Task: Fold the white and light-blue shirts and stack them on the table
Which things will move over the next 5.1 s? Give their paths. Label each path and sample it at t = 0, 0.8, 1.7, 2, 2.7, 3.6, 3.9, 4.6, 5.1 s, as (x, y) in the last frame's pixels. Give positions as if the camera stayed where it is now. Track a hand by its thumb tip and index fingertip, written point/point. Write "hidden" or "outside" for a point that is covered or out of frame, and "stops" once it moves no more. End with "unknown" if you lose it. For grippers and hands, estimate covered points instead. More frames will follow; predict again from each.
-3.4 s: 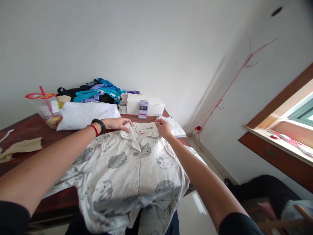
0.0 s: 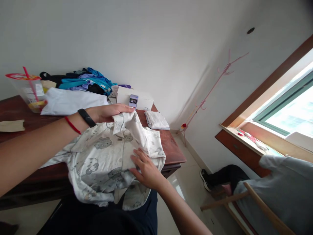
white patterned pajama shirt: (112, 157) (113, 158) (120, 162) (122, 161) (119, 160) (116, 161) (116, 159) (115, 161) (116, 162)
left hand: (135, 111)/(136, 118) (118, 119)/(110, 120) (162, 133)/(158, 135) (159, 133)/(157, 134) (160, 130)/(151, 135) (153, 136)/(152, 134) (153, 130)/(154, 126) (150, 127)/(144, 136) (156, 134)/(155, 135)
right hand: (131, 172)/(130, 158) (147, 153)/(150, 151) (140, 160)/(139, 155) (138, 160)/(140, 153) (139, 159)/(140, 145) (145, 152)/(148, 141) (141, 151)/(142, 139) (146, 160)/(143, 147) (147, 160)/(145, 147)

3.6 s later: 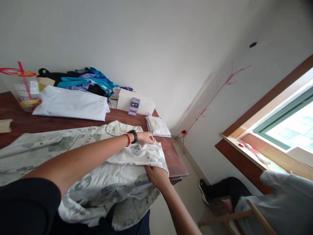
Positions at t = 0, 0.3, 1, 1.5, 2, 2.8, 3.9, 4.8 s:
white patterned pajama shirt: (112, 171) (113, 170) (111, 172) (112, 173) (121, 166) (121, 165) (116, 166) (116, 171)
left hand: (155, 145)/(153, 142) (155, 139)/(156, 134) (152, 135)/(145, 143) (158, 143)/(156, 143) (164, 139)/(164, 135) (122, 143)/(117, 145) (101, 146)/(97, 145) (97, 139)/(98, 134)
right hand: (145, 162)/(148, 150) (141, 161)/(142, 147) (145, 172)/(143, 156) (147, 172)/(145, 157) (146, 167)/(149, 151) (162, 145)/(158, 145) (156, 142)/(155, 142) (154, 140)/(157, 144)

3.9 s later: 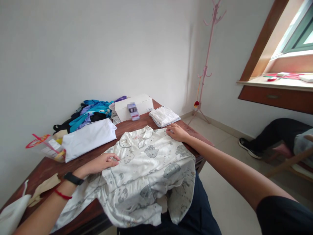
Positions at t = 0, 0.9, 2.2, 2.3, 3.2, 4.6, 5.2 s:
white patterned pajama shirt: (142, 171) (145, 174) (141, 177) (140, 175) (143, 174) (142, 175) (140, 178)
left hand: (120, 162)/(118, 162) (114, 158)/(115, 153) (111, 175)/(115, 163) (110, 177)/(113, 167) (106, 172)/(108, 168) stops
right hand: (167, 132)/(166, 133) (165, 131)/(170, 133) (162, 152)/(159, 141) (161, 152)/(159, 142) (176, 132)/(173, 134) (188, 135)/(187, 136) (189, 157)/(187, 157)

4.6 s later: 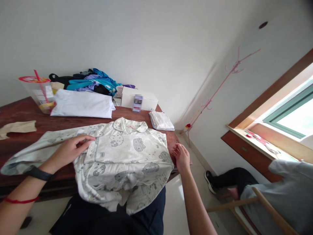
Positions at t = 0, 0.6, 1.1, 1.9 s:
right hand: (179, 144)/(176, 145) (171, 163)/(169, 162) (172, 161)/(170, 161) (162, 134)/(164, 137)

